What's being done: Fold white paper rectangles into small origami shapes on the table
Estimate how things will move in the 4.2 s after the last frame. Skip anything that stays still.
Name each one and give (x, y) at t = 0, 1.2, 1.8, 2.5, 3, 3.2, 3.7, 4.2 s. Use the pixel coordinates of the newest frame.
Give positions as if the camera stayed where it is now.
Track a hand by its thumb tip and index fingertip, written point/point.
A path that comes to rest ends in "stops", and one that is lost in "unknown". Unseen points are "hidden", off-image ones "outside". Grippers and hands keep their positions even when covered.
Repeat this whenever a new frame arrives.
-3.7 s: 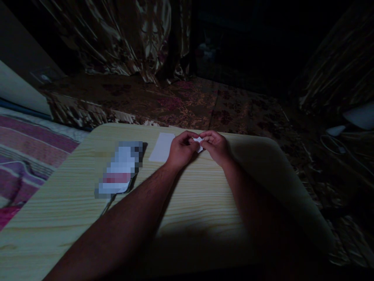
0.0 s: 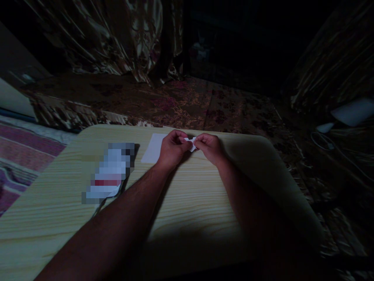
left hand: (192, 143)/(186, 138) (194, 143)/(191, 143) (196, 144)/(192, 144) (195, 143)/(192, 144) (196, 143)/(193, 145) stops

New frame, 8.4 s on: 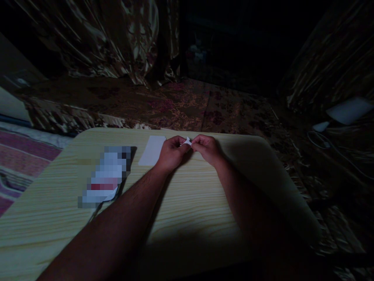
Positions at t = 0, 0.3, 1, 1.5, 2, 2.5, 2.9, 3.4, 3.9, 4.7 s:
left hand: (190, 145)/(188, 147) (191, 145)/(188, 147) (193, 146)/(190, 149) (194, 149)/(190, 141) (189, 144)/(186, 135) (190, 145)/(185, 132) (184, 140)/(184, 131) (185, 138)/(183, 136) stops
right hand: (192, 145)/(193, 146) (192, 145)/(193, 146) (192, 144)/(193, 144) (194, 141)/(195, 141) (193, 142)/(195, 143) (195, 140)/(195, 142) (195, 139)/(196, 141) (189, 143)/(193, 135) stops

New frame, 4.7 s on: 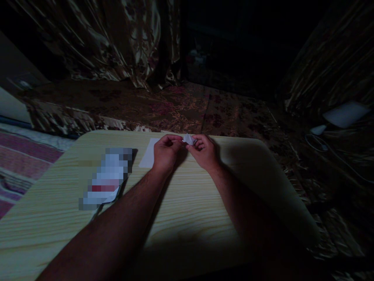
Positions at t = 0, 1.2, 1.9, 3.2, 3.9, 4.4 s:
small white origami star: (188, 139) (193, 136) (243, 143) (236, 139) stops
left hand: (183, 142)/(181, 139) (180, 141)/(182, 137) (198, 154)/(198, 150) (198, 153)/(197, 150) (198, 153)/(197, 149) (198, 156)/(198, 153)
right hand: (189, 146)/(192, 139) (194, 142)/(197, 135) (241, 147)/(245, 145) (233, 142)/(238, 142) (234, 143)/(238, 143) (232, 149)/(235, 147)

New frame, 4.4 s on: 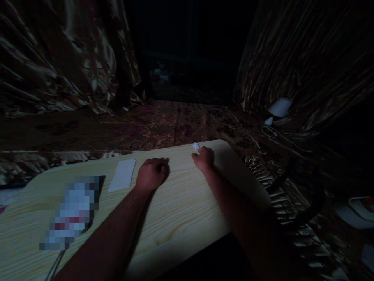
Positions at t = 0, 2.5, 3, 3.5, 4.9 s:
right hand: (195, 154)/(198, 152) (168, 167)/(167, 169) stops

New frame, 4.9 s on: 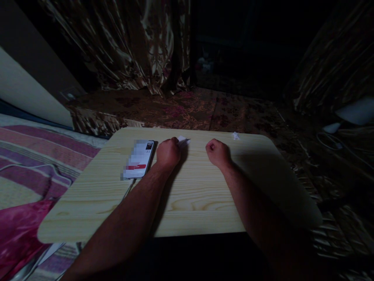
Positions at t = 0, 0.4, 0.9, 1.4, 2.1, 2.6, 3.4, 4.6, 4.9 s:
white paper rectangle: (182, 140) (179, 138) (177, 135) (197, 145) (201, 146) (205, 145) (205, 148) (200, 145) (202, 141)
left hand: (177, 146)/(178, 143) (177, 145)/(176, 144) (175, 136)/(175, 136) (194, 143)/(191, 140) (196, 136)/(194, 135) (198, 137)/(198, 131) (197, 137)/(196, 135) (198, 135)/(195, 136) (203, 139)/(201, 138)
right hand: (209, 147)/(208, 147) (209, 146)/(208, 148) (209, 146)/(208, 148) (202, 142)/(203, 144) (204, 140)/(206, 141) (203, 140)/(201, 140) (205, 142)/(200, 137) (202, 141)/(203, 138) (204, 139)/(205, 137)

